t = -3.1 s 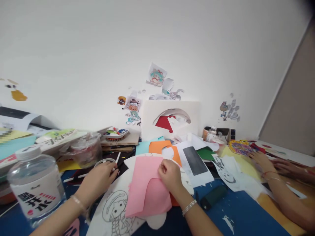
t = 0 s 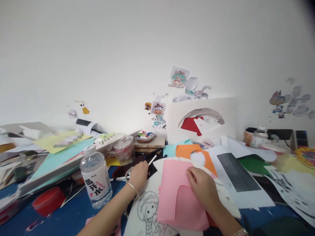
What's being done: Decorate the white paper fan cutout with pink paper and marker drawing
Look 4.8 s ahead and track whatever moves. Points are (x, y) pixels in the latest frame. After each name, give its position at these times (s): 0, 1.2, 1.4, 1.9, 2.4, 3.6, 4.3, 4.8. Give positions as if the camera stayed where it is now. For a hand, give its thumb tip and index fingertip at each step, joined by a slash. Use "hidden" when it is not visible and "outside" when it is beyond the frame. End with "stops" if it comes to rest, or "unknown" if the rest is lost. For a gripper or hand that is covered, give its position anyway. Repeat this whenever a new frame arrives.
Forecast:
white marker pen: (151, 161) (169, 179) (168, 177) (164, 182) (161, 178) (167, 177) stops
left hand: (144, 170)/(145, 168) (164, 184)/(168, 184) (165, 182)/(169, 180) (168, 183)/(169, 186) (166, 179)/(164, 186) (167, 179)/(166, 188) stops
right hand: (189, 171)/(189, 178) (177, 176)/(177, 183) (177, 175)/(174, 180) (170, 182)/(171, 193) (169, 184)/(169, 189) (171, 182)/(173, 188) stops

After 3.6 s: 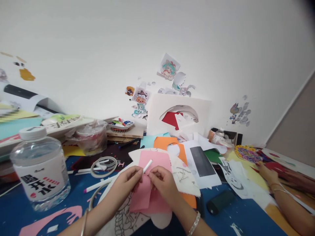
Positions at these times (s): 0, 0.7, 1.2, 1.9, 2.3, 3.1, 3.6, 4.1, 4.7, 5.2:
white marker pen: (146, 168) (146, 169) (146, 170) (144, 170) (142, 168) (141, 170) (139, 168) (140, 175) (140, 176) (140, 178)
left hand: (146, 171)/(143, 179) (146, 172)/(143, 181) (146, 172)/(142, 180) (144, 170)/(138, 183) (147, 171)/(138, 184) (148, 173)/(138, 186) (147, 171)/(141, 183) (149, 178)/(148, 181) (148, 178)/(146, 184) (148, 178)/(147, 185)
right hand: (149, 173)/(150, 178) (149, 176)/(149, 177) (150, 175)/(149, 178) (152, 174)/(149, 177) (152, 176)/(149, 179) (152, 180)/(149, 185) (151, 180)/(149, 184) (152, 179)/(149, 184) (153, 180)/(150, 185) (153, 182)/(150, 186)

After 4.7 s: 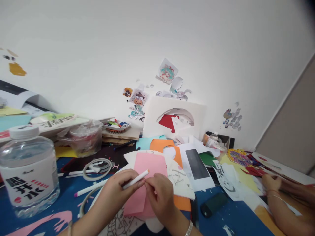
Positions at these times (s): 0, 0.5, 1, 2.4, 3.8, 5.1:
left hand: (144, 180)/(142, 187) (144, 181)/(142, 188) (143, 180)/(142, 185) (144, 178)/(138, 188) (144, 179)/(136, 188) (142, 182)/(135, 190)
right hand: (149, 182)/(145, 188) (149, 185)/(145, 189) (149, 184)/(145, 188) (150, 183)/(146, 185) (143, 184)/(142, 188) (138, 186)/(144, 192)

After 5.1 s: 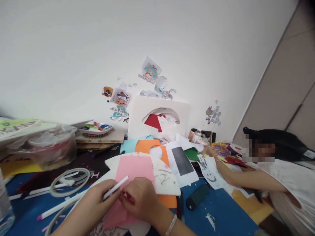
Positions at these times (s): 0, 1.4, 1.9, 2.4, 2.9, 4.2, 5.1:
tiny pink paper strip: hidden (120, 192) (120, 191) (121, 191) (122, 190) (125, 188) (126, 189)
right hand: (120, 195)/(127, 199) (120, 195)/(126, 198) (122, 193)/(126, 198) (123, 193)/(125, 196) (125, 192)/(126, 196) (130, 192)/(127, 197) (130, 192)/(128, 197)

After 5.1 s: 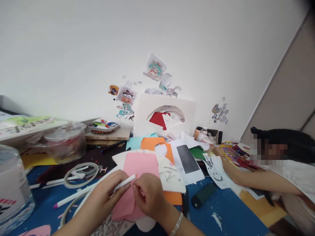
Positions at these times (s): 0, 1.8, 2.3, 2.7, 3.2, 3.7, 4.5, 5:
white marker pen: (125, 182) hidden (121, 179) (122, 178) (119, 172) stops
tiny pink paper strip: (132, 184) (131, 183) (130, 184) (130, 182) (167, 153) (181, 149) (193, 148) (196, 149)
right hand: (137, 186)/(134, 191) (135, 186)/(133, 189) (133, 186)/(132, 188) (135, 183)/(134, 187) (164, 152)/(163, 155) (182, 146)/(182, 153) (195, 145)/(194, 150) (199, 145)/(196, 150)

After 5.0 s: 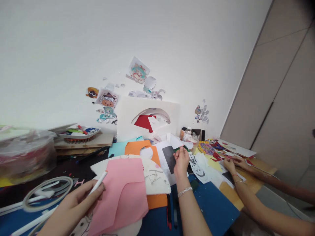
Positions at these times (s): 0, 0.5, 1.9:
white marker pen: (98, 183) (98, 183) (98, 195)
tiny pink paper strip: (179, 149) (177, 150) (113, 193)
right hand: (182, 146)/(180, 151) (178, 147)/(176, 151) (114, 195)/(112, 196)

